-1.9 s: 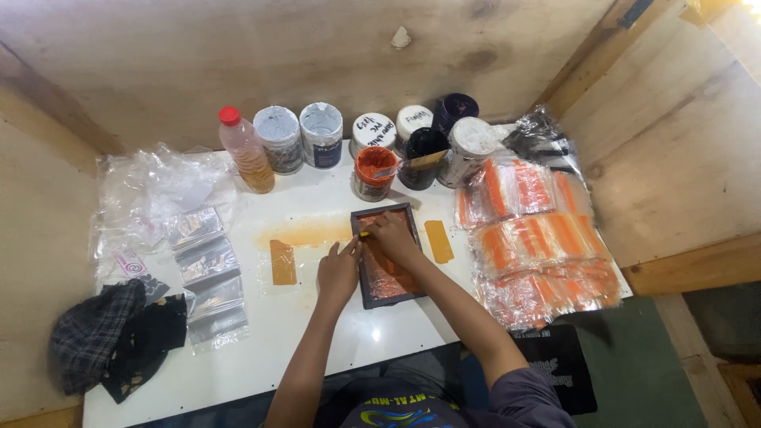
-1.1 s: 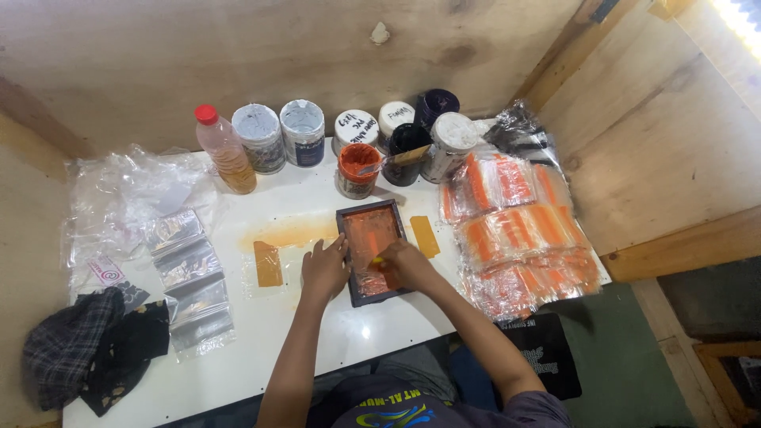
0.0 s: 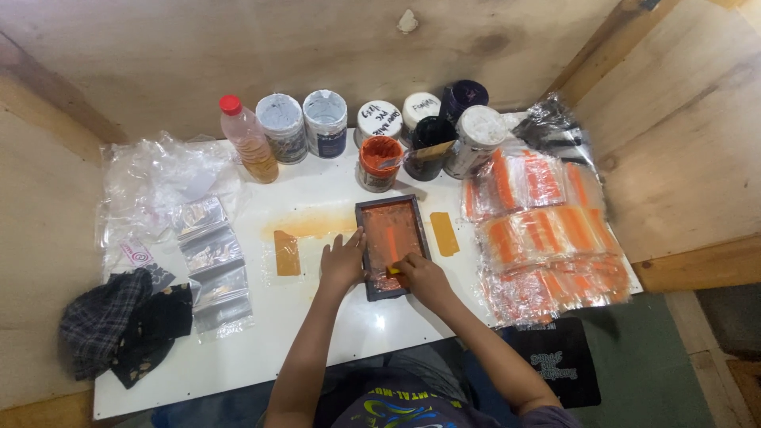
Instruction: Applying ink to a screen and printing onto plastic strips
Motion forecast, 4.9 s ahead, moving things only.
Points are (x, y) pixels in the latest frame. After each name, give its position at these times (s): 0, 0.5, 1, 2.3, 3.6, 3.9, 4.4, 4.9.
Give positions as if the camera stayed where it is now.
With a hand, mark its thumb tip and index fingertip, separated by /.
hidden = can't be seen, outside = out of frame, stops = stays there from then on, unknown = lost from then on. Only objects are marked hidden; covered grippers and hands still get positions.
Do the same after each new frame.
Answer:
small yellow squeegee: (395, 270) (395, 214) (398, 257) (393, 260) (403, 254) (400, 269) (383, 212) (391, 253)
right hand: (399, 276)/(395, 268) (396, 216)/(396, 210) (401, 265)/(399, 257) (395, 267)/(392, 259) (403, 260)/(403, 253) (400, 276)/(398, 268) (382, 218)/(380, 209) (393, 260)/(390, 251)

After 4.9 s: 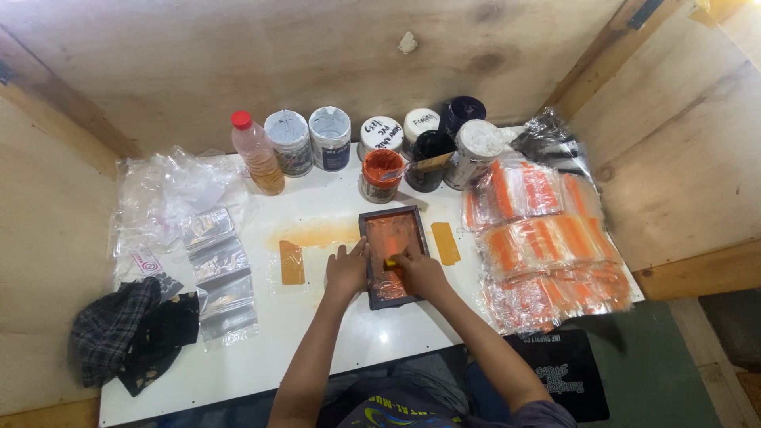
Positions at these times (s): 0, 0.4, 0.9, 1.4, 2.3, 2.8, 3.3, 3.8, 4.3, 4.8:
small yellow squeegee: (392, 262) (400, 272) (374, 219) (383, 261) (386, 223) (394, 271) (374, 219) (382, 249) (396, 251) (387, 226)
left hand: (371, 288)/(366, 249) (371, 277)/(364, 249) (367, 266)/(365, 248) (364, 266)/(363, 244) stops
right hand: (394, 269)/(391, 260) (401, 276)/(398, 270) (372, 225)/(370, 218) (385, 268)/(382, 259) (384, 228)/(384, 222) (396, 279)/(394, 271) (374, 221)/(372, 217) (383, 254)/(383, 251) (398, 253)/(397, 248) (386, 229)/(387, 225)

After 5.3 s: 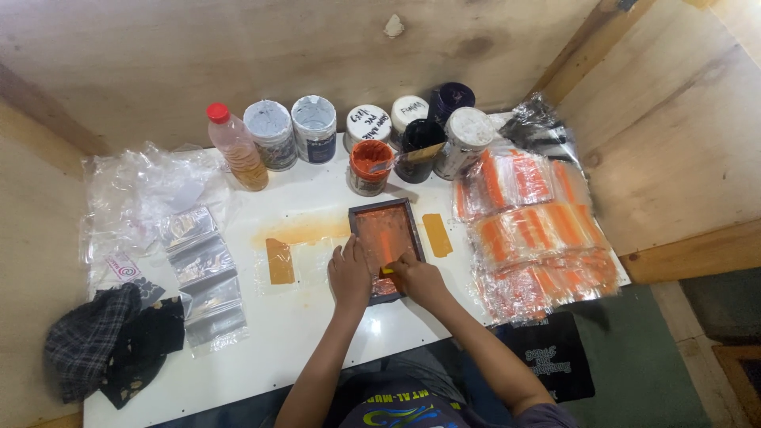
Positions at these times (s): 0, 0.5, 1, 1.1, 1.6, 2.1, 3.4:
small yellow squeegee: (389, 270) (380, 225) (376, 251) (379, 259) (390, 246) (384, 244) (372, 241)
right hand: (390, 275)/(389, 270) (380, 230)/(380, 223) (384, 257)/(377, 252) (386, 266)/(381, 260) (389, 252)/(390, 246) (388, 256)/(384, 245) (379, 255)/(372, 241)

